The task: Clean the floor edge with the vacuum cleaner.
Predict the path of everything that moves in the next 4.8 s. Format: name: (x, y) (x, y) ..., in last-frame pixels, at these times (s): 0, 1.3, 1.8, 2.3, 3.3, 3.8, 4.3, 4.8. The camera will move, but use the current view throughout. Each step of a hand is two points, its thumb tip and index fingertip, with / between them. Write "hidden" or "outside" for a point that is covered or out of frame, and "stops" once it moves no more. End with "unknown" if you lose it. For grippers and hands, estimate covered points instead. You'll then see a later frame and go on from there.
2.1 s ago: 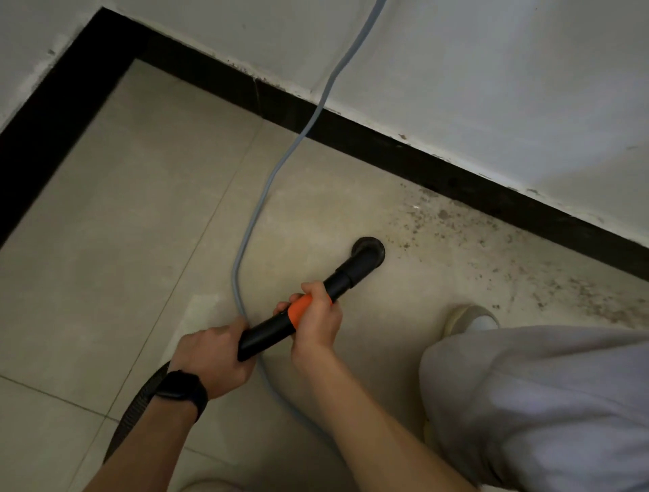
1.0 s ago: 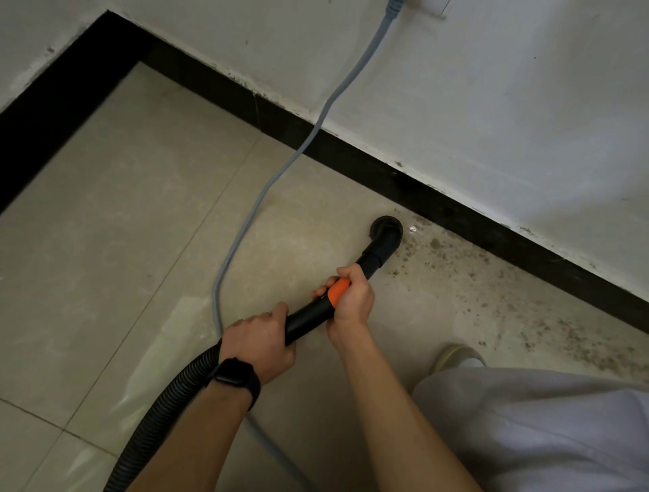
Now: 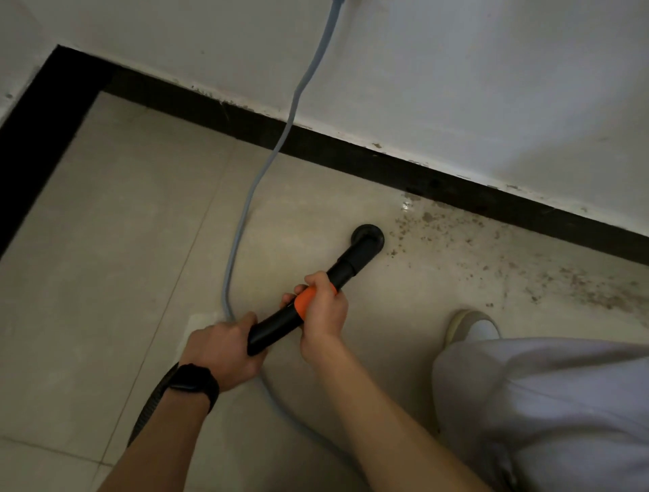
black vacuum hose wand with orange collar and brush nozzle: (309, 299) (359, 292) (380, 271) (360, 260) (438, 350) (424, 337) (385, 322) (479, 353)
left hand: (268, 341)/(255, 329) (313, 332)/(302, 319) (332, 305)/(325, 289) (317, 301)/(307, 290) (375, 380)/(371, 362) (362, 361)/(364, 341) (329, 362)/(327, 343) (414, 383)/(413, 362)
right hand: (302, 281)/(305, 283) (349, 277)/(353, 278) (371, 254)/(374, 257) (351, 245)/(354, 248) (435, 332)/(435, 335) (425, 320)/(429, 324) (385, 306)/(385, 308) (473, 337)/(475, 338)

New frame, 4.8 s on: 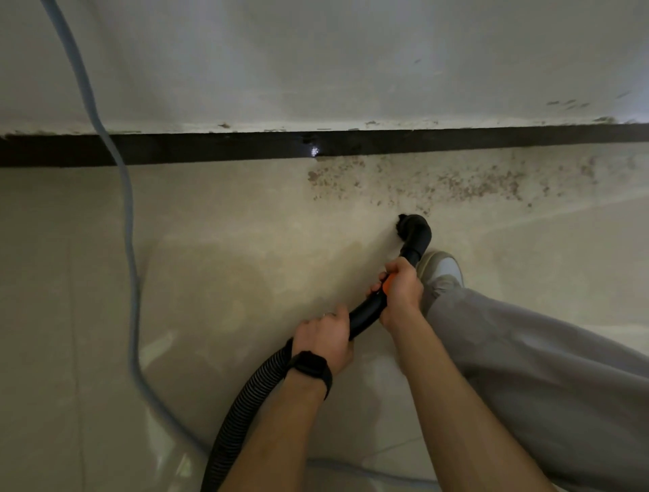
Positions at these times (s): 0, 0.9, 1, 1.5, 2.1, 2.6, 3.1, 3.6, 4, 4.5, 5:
black vacuum hose wand with orange collar and brush nozzle: (389, 283) (388, 295) (381, 307) (368, 295) (328, 295) (296, 285) (312, 248) (295, 242) (283, 261) (320, 286) (332, 257)
left hand: (347, 332)/(342, 315) (348, 344)/(341, 327) (340, 353)/(334, 336) (329, 342)/(322, 326) (291, 347)/(283, 334) (269, 343)/(257, 332) (287, 303)/(274, 292) (271, 295)/(259, 285) (257, 333)/(248, 325) (284, 347)/(277, 330) (302, 312)/(293, 296)
right hand: (382, 271)/(383, 273) (380, 283)/(383, 284) (374, 294)/(375, 295) (365, 279)/(364, 281) (325, 282)/(327, 284) (291, 271)/(293, 273) (306, 235)/(307, 236) (289, 227)/(290, 228) (272, 253)/(274, 256) (311, 278)/(313, 281) (324, 247)/(328, 248)

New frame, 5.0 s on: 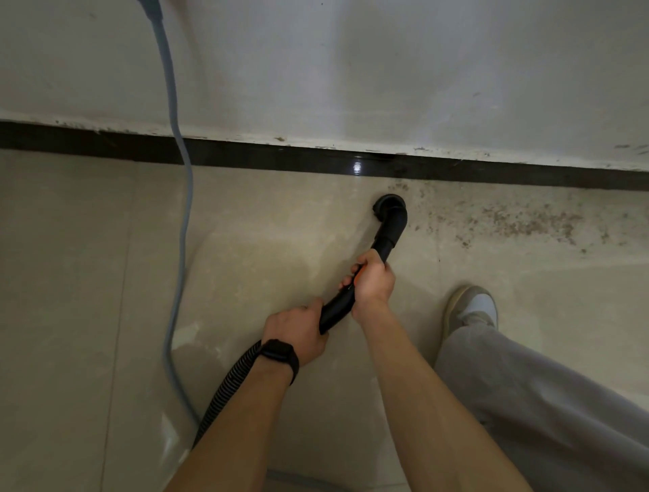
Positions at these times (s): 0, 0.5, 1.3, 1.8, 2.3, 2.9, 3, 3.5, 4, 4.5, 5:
black vacuum hose wand with orange collar and brush nozzle: (362, 274) (379, 252) (344, 296) (385, 329) (385, 307) (387, 280) (390, 276) (402, 252) (368, 246) (361, 336) (406, 300)
left hand: (325, 324)/(319, 306) (342, 298)/(335, 282) (297, 358)/(294, 342) (334, 373)/(331, 354) (344, 349)/(338, 330) (347, 322)/(343, 305) (349, 318)/(345, 301) (362, 297)/(357, 280) (330, 300)/(328, 289) (303, 388)/(305, 376) (348, 345)/(349, 332)
right hand: (355, 263)/(359, 265) (372, 241)/(376, 243) (335, 289)/(335, 291) (382, 316)/(380, 318) (383, 294)/(385, 296) (384, 268)/(387, 270) (386, 264)/(389, 266) (398, 242)/(401, 244) (363, 234)/(363, 236) (346, 326)/(354, 331) (387, 294)/(395, 295)

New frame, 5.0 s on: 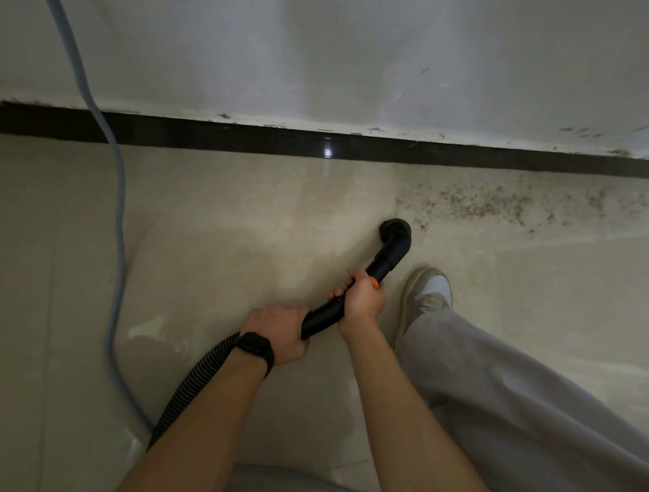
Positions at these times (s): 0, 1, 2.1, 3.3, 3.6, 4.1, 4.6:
black vacuum hose wand with orange collar and brush nozzle: (364, 284) (378, 235) (291, 229) (398, 276) (395, 267) (389, 243) (383, 223)
left hand: (306, 332)/(307, 319) (326, 283)/(326, 269) (252, 298)/(251, 283) (338, 317)/(340, 305) (339, 311)/(341, 299) (339, 291)/(337, 280) (338, 275)/(335, 265)
right hand: (345, 279)/(354, 279) (359, 230)/(367, 228) (276, 224)/(285, 224) (379, 267)/(387, 268) (377, 261)/(385, 261) (370, 237)/(379, 237) (366, 217)/(372, 216)

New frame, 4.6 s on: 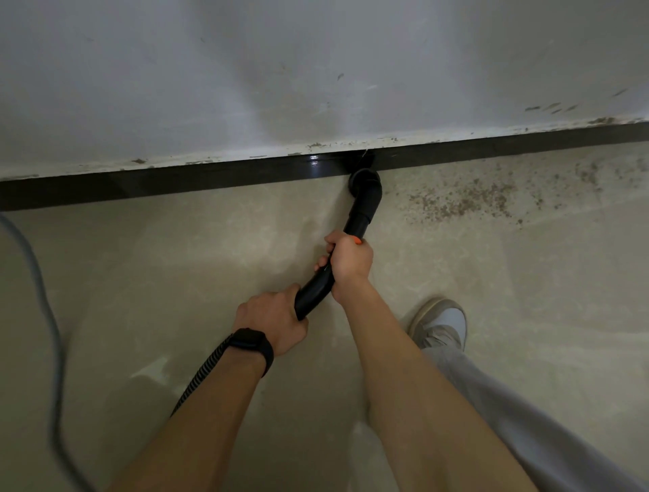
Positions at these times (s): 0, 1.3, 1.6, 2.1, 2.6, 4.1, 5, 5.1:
black vacuum hose wand with orange collar and brush nozzle: (345, 246) (345, 301) (311, 351) (290, 259) (177, 287) hidden hidden hidden
left hand: (302, 313)/(297, 302) (288, 366)/(287, 354) (248, 423)/(251, 406) (245, 331)/(246, 319) (146, 381)/(141, 376) unknown
right hand: (325, 242)/(332, 239) (327, 294)/(335, 296) (294, 342)/(304, 344) (275, 258)/(279, 256) (157, 291)/(164, 288) unknown

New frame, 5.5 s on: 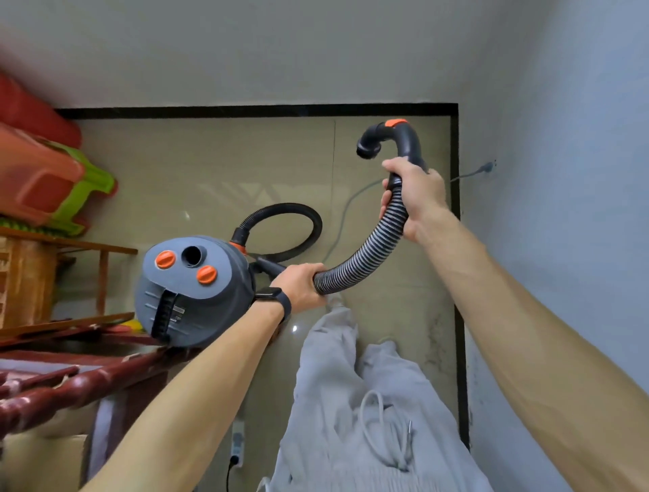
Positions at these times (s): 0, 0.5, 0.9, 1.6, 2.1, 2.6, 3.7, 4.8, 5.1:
black vacuum hose wand with orange collar and brush nozzle: (406, 142) (395, 173) (282, 221) (252, 273) (265, 254) (275, 234) (397, 305) (398, 318) (407, 315)
grey vacuum canister with orange knobs: (195, 290) (195, 290) (195, 290) (194, 290) (203, 280) (196, 257) (152, 236) (152, 236) hidden
left hand: (330, 297)/(325, 286) (328, 325)/(320, 315) (274, 346)/(269, 331) (177, 282)/(173, 302) (193, 267)/(187, 280) (186, 257)/(172, 256) (373, 340)/(369, 328) (371, 322)/(371, 318) (379, 316)/(379, 311)
right hand: (381, 167)/(389, 173) (373, 185)/(388, 187) (288, 267)/(300, 241) (260, 305)/(269, 290) (264, 287)/(279, 275) (268, 269)/(283, 260) (412, 341)/(401, 340) (393, 311)/(393, 314) (403, 307)/(402, 311)

